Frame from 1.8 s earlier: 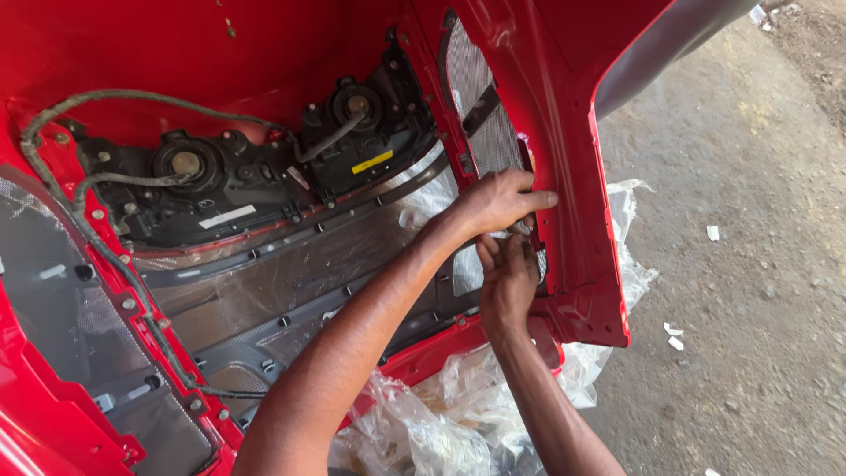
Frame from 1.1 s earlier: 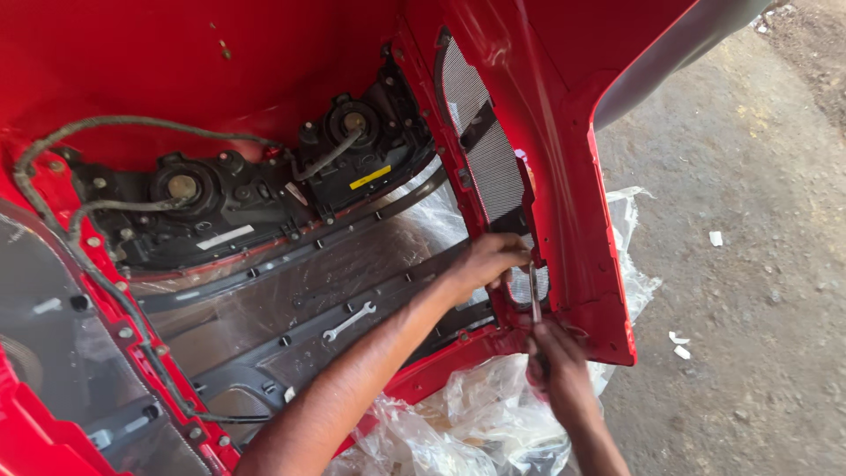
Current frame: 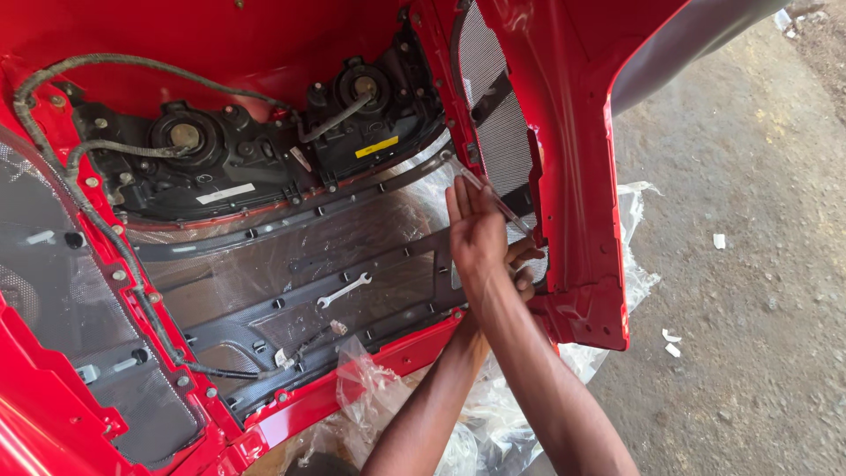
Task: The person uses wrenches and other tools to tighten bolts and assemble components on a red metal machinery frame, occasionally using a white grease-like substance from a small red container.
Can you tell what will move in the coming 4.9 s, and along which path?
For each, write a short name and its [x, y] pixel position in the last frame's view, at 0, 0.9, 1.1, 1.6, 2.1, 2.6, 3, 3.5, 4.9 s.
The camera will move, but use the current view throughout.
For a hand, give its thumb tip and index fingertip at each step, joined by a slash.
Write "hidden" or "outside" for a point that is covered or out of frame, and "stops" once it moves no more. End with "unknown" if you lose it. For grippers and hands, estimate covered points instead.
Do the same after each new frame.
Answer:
long silver ring wrench: [489, 198] [475, 271] [474, 229] [510, 305] [478, 253] [494, 300] [472, 238] [502, 307] [466, 217]
left hand: [507, 237]/[534, 253] [488, 239]/[510, 248] [487, 233]/[512, 239] [497, 237]/[524, 245] [494, 242]/[513, 230] [497, 238]/[523, 251] [486, 238]/[516, 246] [501, 239]/[530, 251] [489, 236]/[523, 236]
right hand: [489, 186]/[480, 174] [484, 268]/[473, 264] [477, 231]/[467, 228] [513, 314]/[496, 315] [482, 261]/[469, 253] [496, 309]/[482, 305] [467, 247]/[451, 240] [499, 323]/[483, 319] [453, 209]/[441, 199]

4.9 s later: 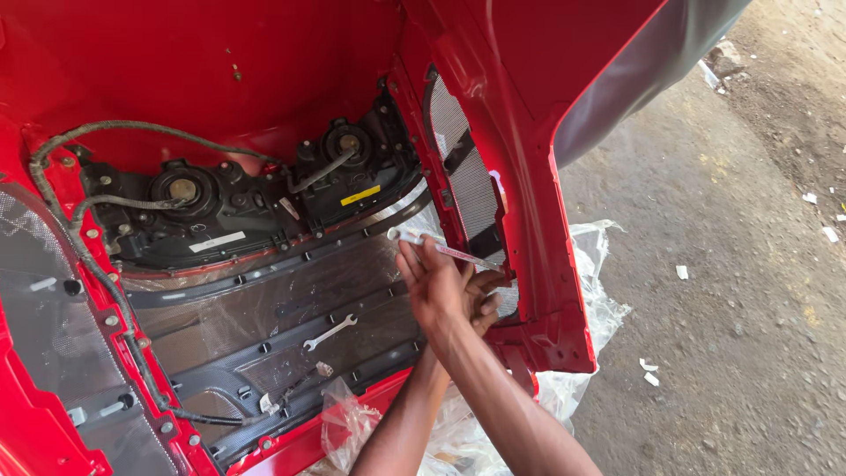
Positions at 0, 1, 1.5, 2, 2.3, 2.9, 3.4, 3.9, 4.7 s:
long silver ring wrench: [447, 251] [469, 222] [455, 306] [508, 332] [471, 317] [514, 333] [449, 270] [497, 325] [501, 356]
left hand: [470, 268]/[501, 267] [477, 273]/[500, 275] [477, 268]/[498, 273] [500, 276]/[504, 277] [488, 272]/[503, 270] [489, 274]/[502, 275] [459, 273]/[495, 273] [484, 262]/[508, 268] [504, 263]/[509, 271]
right hand: [435, 244]/[424, 236] [464, 206]/[455, 193] [463, 296]/[446, 288] [509, 345]/[494, 344] [474, 316]/[461, 310] [517, 351]/[503, 350] [441, 266]/[421, 262] [498, 347]/[485, 348] [494, 378]/[487, 366]

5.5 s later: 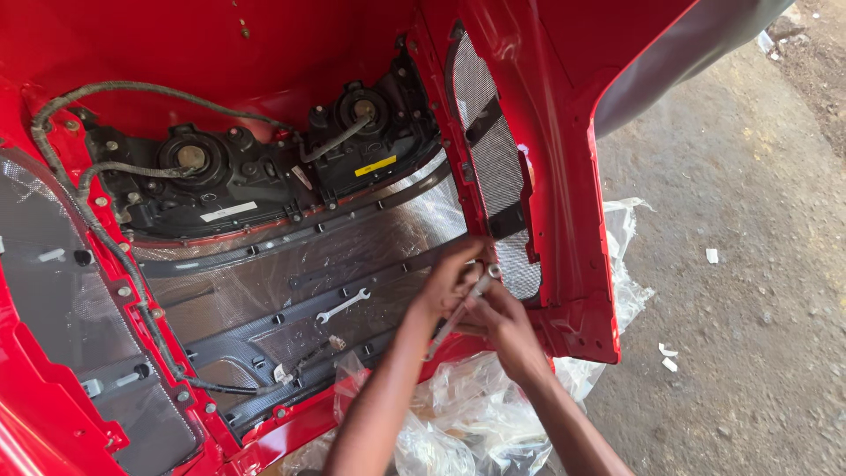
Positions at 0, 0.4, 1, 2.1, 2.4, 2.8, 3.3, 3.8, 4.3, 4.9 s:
long silver ring wrench: [461, 311] [452, 254] [492, 233] [471, 294] [508, 323] [462, 280] [482, 234] [514, 309] [463, 262] [473, 275]
left hand: [481, 245]/[494, 253] [443, 244]/[452, 245] [468, 248]/[480, 247] [476, 181]/[465, 189] [554, 191]/[525, 211] [550, 189]/[538, 199] [555, 194]/[543, 206] [553, 191]/[544, 204] [555, 196]/[543, 207] [559, 196]/[534, 211]
right hand: [477, 298]/[466, 291] [486, 251]/[480, 243] [497, 230]/[488, 227] [507, 266]/[498, 260] [512, 294]/[496, 289] [486, 266]/[479, 265] [504, 237]/[495, 231] [519, 277]/[504, 273] [498, 249]/[493, 245] [515, 252]/[504, 244]

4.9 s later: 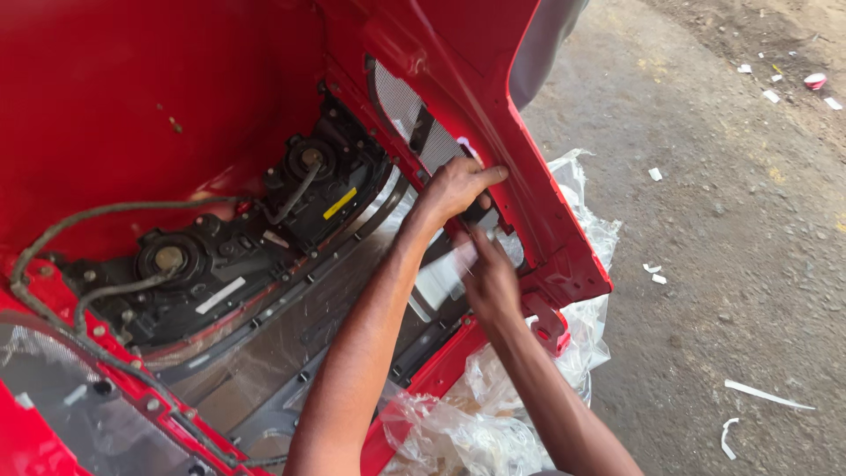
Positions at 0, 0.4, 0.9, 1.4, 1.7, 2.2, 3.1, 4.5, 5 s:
long silver ring wrench: [456, 268] [464, 286] [453, 270] [448, 262] [439, 244] [444, 245] [455, 224] [454, 221] [499, 316]
right hand: [485, 235]/[472, 232] [481, 252]/[474, 250] [486, 240]/[471, 236] [476, 243]/[464, 239] [474, 234]/[458, 228] [481, 232]/[468, 231] [477, 221]/[467, 217] [477, 221]/[470, 210] [499, 261]/[483, 268]

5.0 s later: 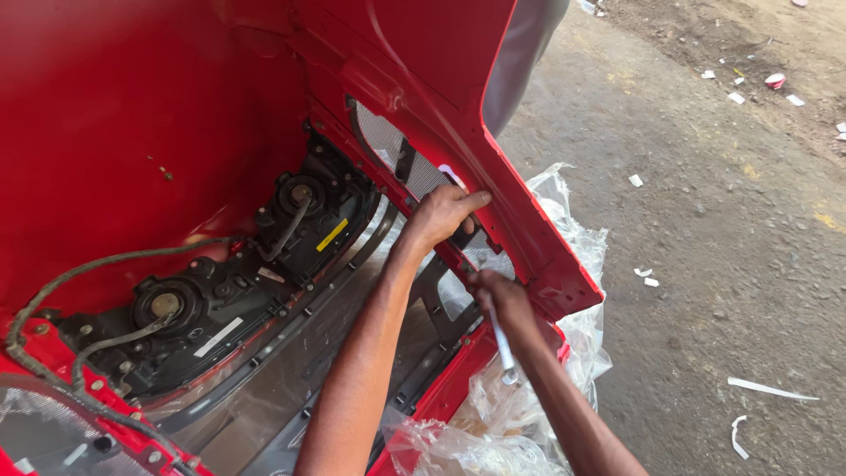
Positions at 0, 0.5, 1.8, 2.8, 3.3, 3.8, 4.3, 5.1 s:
long silver ring wrench: [496, 324] [443, 240] [461, 298] [440, 325] [479, 321] [469, 308] [477, 313] [439, 313]
left hand: [487, 195]/[472, 221] [482, 194]/[468, 217] [483, 190]/[467, 218] [466, 191]/[464, 217] [458, 261]/[455, 267] stops
right hand: [491, 269]/[476, 278] [466, 237]/[458, 240] [477, 270]/[460, 275] [448, 302]/[437, 307] [480, 298]/[468, 296] [474, 308]/[465, 307] [476, 313]/[465, 320] [446, 305]/[434, 309]

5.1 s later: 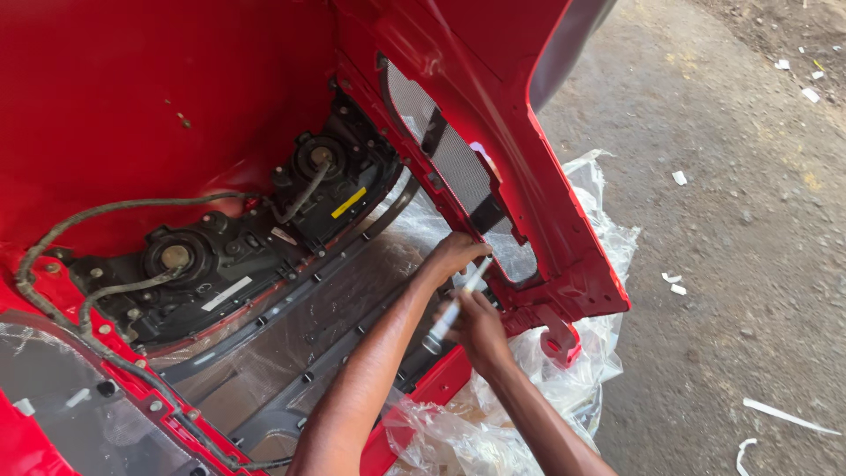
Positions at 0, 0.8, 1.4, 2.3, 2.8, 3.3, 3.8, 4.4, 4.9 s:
long silver ring wrench: [459, 301] [452, 230] [449, 237] [461, 232] [399, 210] [402, 189] [402, 172] [429, 182] [400, 131]
left hand: [489, 247]/[481, 256] [440, 174]/[436, 179] [446, 177]/[436, 183] [443, 174]/[435, 183] [436, 185]/[426, 190] [416, 188]/[405, 185] [417, 171]/[404, 181] [366, 191]/[377, 190] [338, 111]/[343, 91]
right hand: [467, 294]/[453, 296] [457, 226]/[445, 231] [455, 261]/[442, 268] [475, 251]/[461, 255] [364, 225]/[353, 226] [425, 271]/[427, 283] [453, 270]/[445, 275] [436, 184]/[425, 187] [408, 96]/[394, 109]

